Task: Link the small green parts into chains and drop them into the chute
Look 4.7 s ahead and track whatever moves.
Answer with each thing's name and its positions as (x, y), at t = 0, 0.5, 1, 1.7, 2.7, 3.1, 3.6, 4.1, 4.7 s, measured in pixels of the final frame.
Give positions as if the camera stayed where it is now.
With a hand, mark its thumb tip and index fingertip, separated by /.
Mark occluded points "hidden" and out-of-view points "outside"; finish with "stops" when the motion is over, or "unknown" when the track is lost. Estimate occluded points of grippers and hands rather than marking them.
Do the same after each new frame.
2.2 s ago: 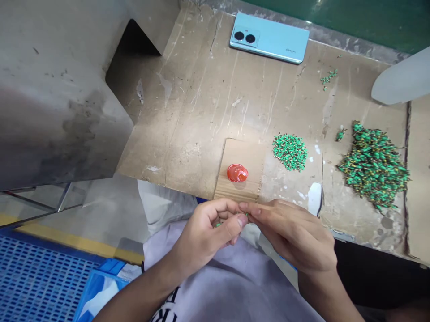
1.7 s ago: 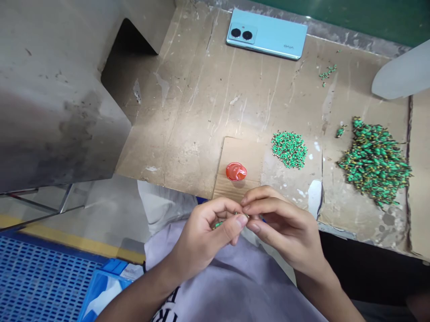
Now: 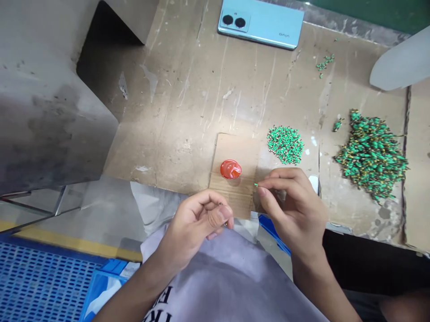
green and gold toy body: hidden (218, 203) (223, 211) (224, 210) (230, 214) (231, 213) (240, 227) (243, 228) (243, 230)
green and gold toy body: (207, 219) (204, 215) (200, 210) (201, 210) (204, 216) (203, 216) (204, 223) (205, 228) (205, 227)
tiny green part: (256, 184) (244, 172) (242, 173) (265, 178) (252, 208) (253, 208) (248, 220) (245, 223) hidden
left hand: (236, 205)/(228, 216) (219, 193)/(227, 188) (228, 206)/(227, 200) (226, 204)/(223, 205) (237, 217)/(233, 211) (239, 216)/(232, 210) (251, 231)/(238, 226) (252, 233)/(246, 229) (252, 233)/(249, 234)
right hand: (259, 188)/(258, 189) (247, 174)/(246, 175) (245, 174)/(244, 174) (265, 181)/(264, 181) (259, 207)/(257, 210) (259, 207)/(257, 210) (251, 224)/(250, 227) (248, 224)/(243, 226) (250, 225)/(243, 230)

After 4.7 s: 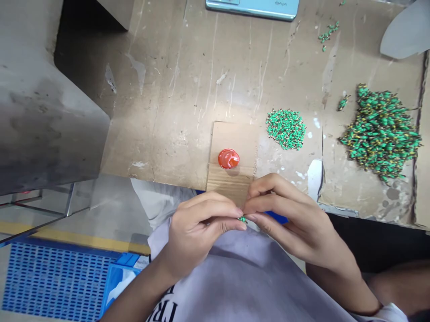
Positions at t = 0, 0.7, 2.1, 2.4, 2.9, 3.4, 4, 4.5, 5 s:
green and gold toy body: (243, 219) (240, 226) (236, 239) (233, 234) (233, 234) (234, 235) (234, 237) (229, 240) (244, 233)
left hand: (252, 221)/(248, 222) (250, 237)/(237, 227) (233, 262)/(223, 240) (237, 261)/(223, 229) (239, 254)/(222, 238) (236, 243)/(223, 239) (247, 256)/(224, 238) (238, 251)/(218, 237) (251, 241)/(244, 229)
right hand: (250, 214)/(243, 218) (245, 237)/(241, 226) (236, 245)/(233, 241) (234, 240)/(235, 239) (234, 242)/(233, 239) (234, 240)/(234, 240) (232, 246)/(234, 240) (230, 247)/(230, 248) (251, 241)/(248, 249)

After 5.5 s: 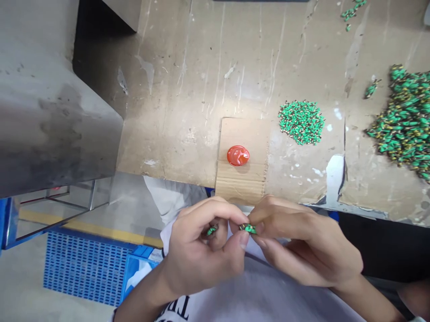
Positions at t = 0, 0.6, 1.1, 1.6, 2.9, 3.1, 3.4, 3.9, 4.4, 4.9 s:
green and gold toy body: (212, 231) (214, 229) (214, 226) (215, 228) (197, 195) (202, 204) (203, 208) (218, 223) (223, 223) (226, 224)
left hand: (249, 232)/(248, 229) (242, 224)/(246, 229) (242, 221)/(243, 228) (251, 234)/(248, 225) (208, 195)/(201, 195) (210, 204)/(203, 190) (213, 216)/(217, 213) (222, 223)/(224, 210) (226, 223)/(223, 213) (227, 222)/(225, 214)
right hand: (256, 237)/(248, 250) (254, 235)/(246, 245) (253, 232)/(240, 243) (254, 236)/(258, 230) (407, 125)/(414, 119) (404, 119)/(423, 106) (305, 141)/(302, 139) (326, 136)/(323, 135) (331, 135)/(328, 130) (324, 137)/(332, 126)

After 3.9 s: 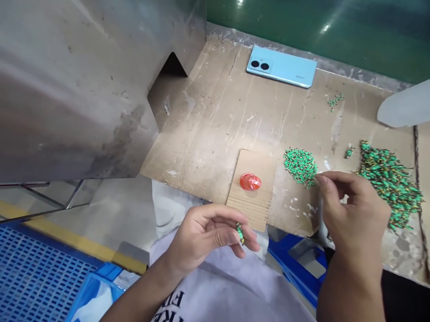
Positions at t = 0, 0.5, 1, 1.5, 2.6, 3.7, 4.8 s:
green and gold toy body: (240, 233) (245, 233) (248, 235) (244, 222) (245, 228) stops
tiny green part: hidden hidden (317, 182) (267, 222) (254, 233) stops
left hand: (245, 233)/(245, 223) (248, 234)/(246, 226) (248, 233)/(249, 226) (250, 226)/(255, 220) (253, 228)/(243, 227) (255, 224)/(240, 224) (255, 227)/(245, 226)
right hand: (320, 179)/(317, 178) (324, 179)/(321, 175) (319, 180)/(325, 173) (269, 225)/(270, 221) (250, 237)/(254, 239) (253, 234)/(259, 240) (252, 236)/(259, 242)

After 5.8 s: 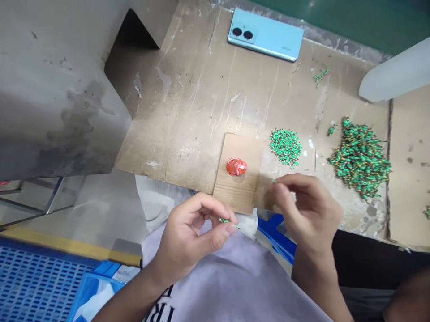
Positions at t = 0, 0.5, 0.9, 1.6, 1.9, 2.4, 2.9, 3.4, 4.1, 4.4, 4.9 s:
green and gold toy body: (225, 221) (231, 217) (231, 219) (229, 218) (229, 209) (231, 201) (230, 198) (235, 204) (241, 213) (240, 219) (242, 215)
tiny green part: hidden hidden (243, 220) (246, 214) (257, 173) (248, 171) (247, 170) (266, 171) (263, 203) (246, 218) (247, 210)
left hand: (236, 225)/(229, 221) (241, 220)/(232, 219) (243, 221)/(235, 220) (250, 228)/(233, 215) (241, 215)/(239, 208) (237, 206)/(243, 199) (235, 203)/(241, 196) (231, 203)/(244, 202) (251, 217)/(248, 213) (254, 229)/(248, 215) (244, 220)/(249, 212)
right hand: (274, 187)/(274, 186) (303, 164)/(303, 164) (243, 226)/(242, 222) (244, 212)/(248, 219) (258, 176)/(256, 179) (247, 173)/(249, 176) (246, 173)/(249, 176) (270, 174)/(269, 177) (264, 204)/(265, 205) (247, 218)/(250, 225) (248, 211)/(251, 219)

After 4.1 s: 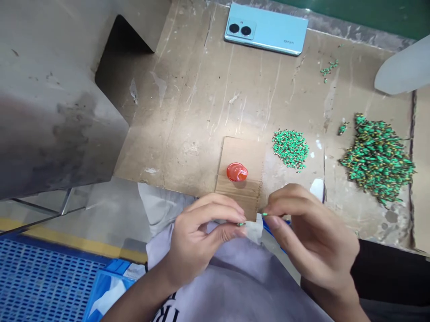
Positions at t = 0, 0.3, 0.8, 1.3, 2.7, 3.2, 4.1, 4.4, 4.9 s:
green and gold toy body: (241, 224) (239, 232) (241, 228) (241, 231) (247, 237) (245, 245) (243, 250) stops
tiny green part: (264, 214) (246, 230) (247, 222) (244, 226) hidden hidden hidden hidden hidden
left hand: (251, 229)/(248, 225) (254, 243)/(246, 230) (243, 233)/(248, 226) (244, 234)/(248, 228) (249, 241)/(249, 237) (254, 259)/(245, 247) (251, 267)/(241, 253) (244, 255)/(240, 254) (247, 262)/(239, 256)
right hand: (265, 214)/(265, 216) (247, 230)/(249, 239) (248, 223)/(250, 232) (247, 226)/(248, 237) (253, 230)/(249, 240) (250, 251)/(247, 246) (243, 259)/(241, 253) (243, 256)/(240, 255) (246, 256)/(242, 262)

